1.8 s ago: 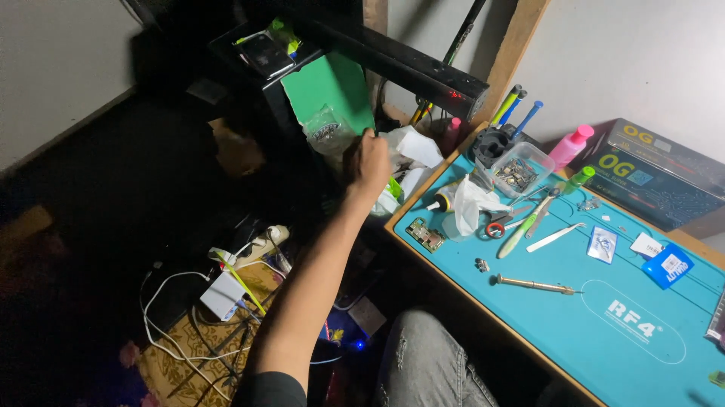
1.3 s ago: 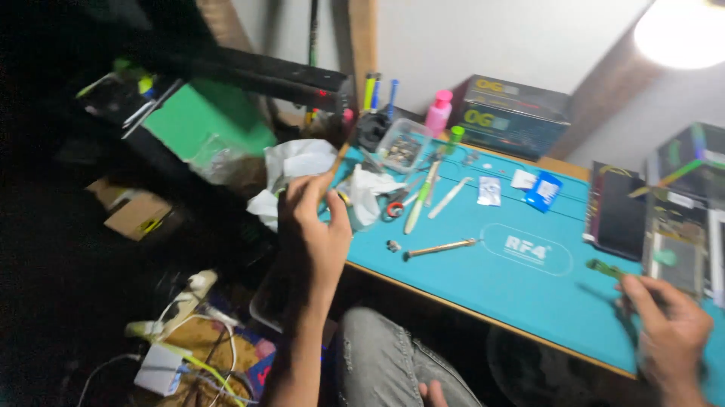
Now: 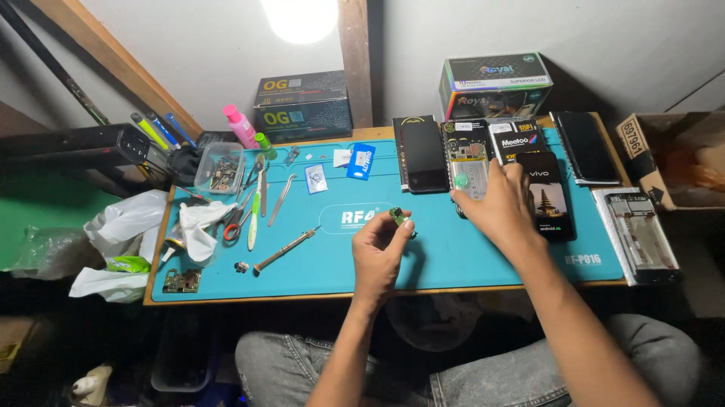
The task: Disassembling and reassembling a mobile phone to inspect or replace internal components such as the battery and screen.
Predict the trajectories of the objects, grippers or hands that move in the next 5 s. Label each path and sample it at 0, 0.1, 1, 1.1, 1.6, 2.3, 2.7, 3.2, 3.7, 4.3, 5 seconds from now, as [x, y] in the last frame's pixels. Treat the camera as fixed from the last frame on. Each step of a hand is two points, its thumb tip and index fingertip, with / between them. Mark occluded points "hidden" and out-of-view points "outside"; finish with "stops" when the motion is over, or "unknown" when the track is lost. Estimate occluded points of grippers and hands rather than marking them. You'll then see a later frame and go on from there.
small green circuit board: [401, 218] [401, 218] [393, 215] [392, 211] [395, 224] [410, 231] stops
opened phone with exposed battery: [468, 166] [468, 167] [475, 185] [471, 194] [427, 192] [420, 193] [416, 194] stops
left hand: [413, 223]/[411, 215] [414, 225]/[412, 216] [401, 224]/[399, 206] [397, 223]/[384, 201] [388, 230]/[384, 223] [398, 239]/[396, 227] [399, 242]/[398, 229] [397, 239]/[395, 226] [395, 238]/[394, 225] [399, 240]/[397, 226] [403, 242]/[401, 226]
right hand: [456, 195]/[497, 163] [457, 198]/[497, 164] [467, 195]/[484, 174] [469, 204]/[476, 181] [431, 216]/[444, 174] [438, 231]/[441, 172] [437, 237]/[438, 171] [435, 241]/[435, 171] [431, 241]/[433, 169] stops

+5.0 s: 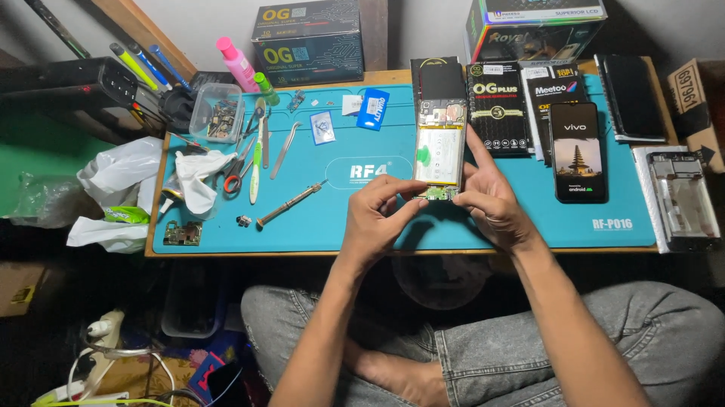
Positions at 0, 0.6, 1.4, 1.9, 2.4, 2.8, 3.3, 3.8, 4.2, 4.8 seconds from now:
small green circuit board: [436, 193] [438, 195] hidden hidden hidden [450, 197] [448, 190] stops
opened phone with exposed battery: [439, 150] [437, 152] hidden hidden [446, 195] [455, 155] [447, 146] stops
left hand: [427, 200]/[425, 183] [425, 199]/[422, 190] [255, 324]/[257, 321] [231, 357]/[234, 357] [287, 271]/[284, 271] [433, 209]/[432, 186] [431, 197]/[435, 187] [429, 197]/[433, 189] [428, 198]/[431, 188] [432, 191]/[429, 178]

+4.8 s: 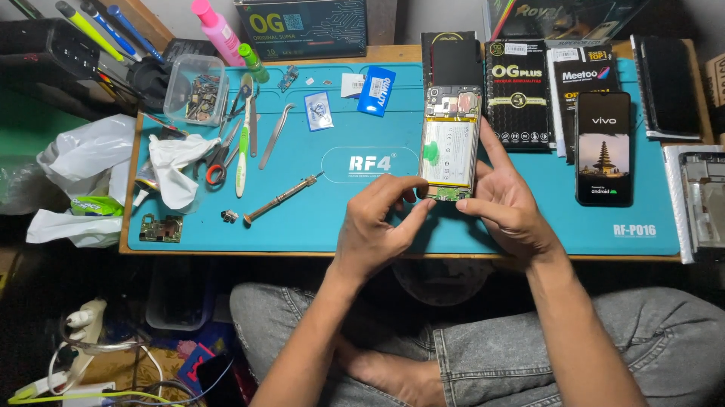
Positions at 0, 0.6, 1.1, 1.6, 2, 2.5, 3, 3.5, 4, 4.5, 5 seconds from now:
small green circuit board: [451, 194] [452, 188] [402, 172] [439, 180] [444, 183] [440, 183] [440, 184] [441, 191] [436, 180] [434, 182] [432, 186]
opened phone with exposed battery: [451, 145] [461, 139] [457, 176] [444, 225] [448, 225] [447, 229] [443, 227] [459, 233] [458, 218] stops
left hand: [430, 198]/[428, 184] [438, 186]/[434, 184] [403, 164]/[395, 152] [427, 170]/[423, 161] [417, 190]/[426, 176] [417, 193]/[422, 175] [420, 194]/[423, 181] [419, 198]/[431, 183] [414, 194]/[423, 176] [414, 196]/[417, 175] [413, 201]/[412, 178]
right hand: [458, 208]/[480, 116] [462, 204]/[496, 110] [548, 154]/[471, 129] [452, 185]/[454, 177] [450, 181]/[445, 174] [447, 184]/[445, 183] [448, 186]/[447, 183] [445, 188]/[442, 185] [441, 181]/[436, 180] [440, 184]/[434, 184] [440, 187]/[432, 187]

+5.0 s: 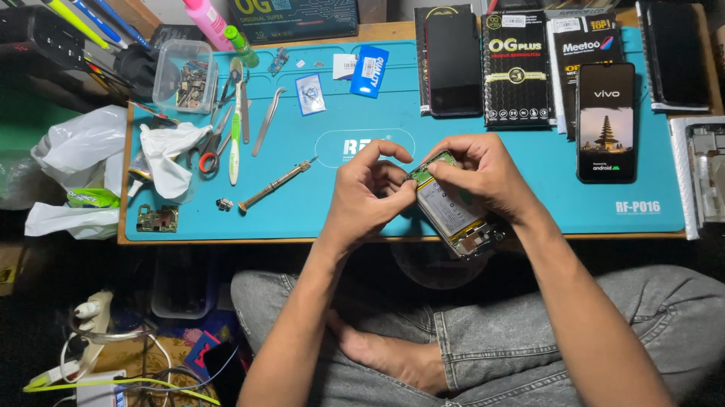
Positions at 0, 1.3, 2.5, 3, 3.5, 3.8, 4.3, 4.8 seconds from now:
small green circuit board: [429, 171] [436, 151] [435, 156] [432, 157] [435, 156] [428, 152] stops
opened phone with exposed battery: [454, 206] [426, 198] [426, 198] [422, 199] stops
right hand: [438, 172]/[430, 172] [442, 155]/[439, 147] unknown

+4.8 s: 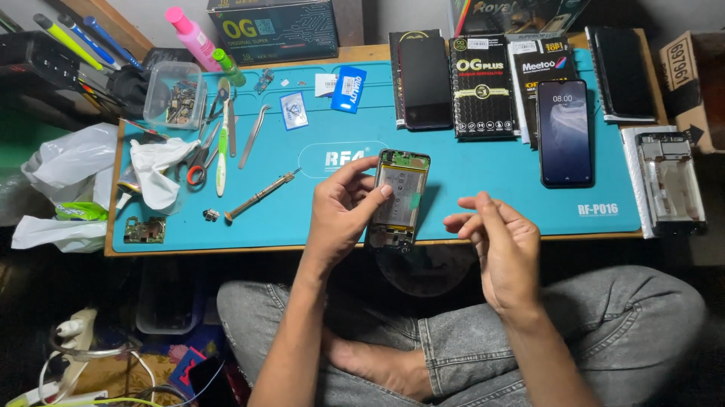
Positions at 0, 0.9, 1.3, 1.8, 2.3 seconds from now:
right hand: [484, 198]/[466, 203] [455, 163]/[448, 144] [628, 177]/[614, 148] [634, 185]/[615, 158] [612, 152]/[597, 122]

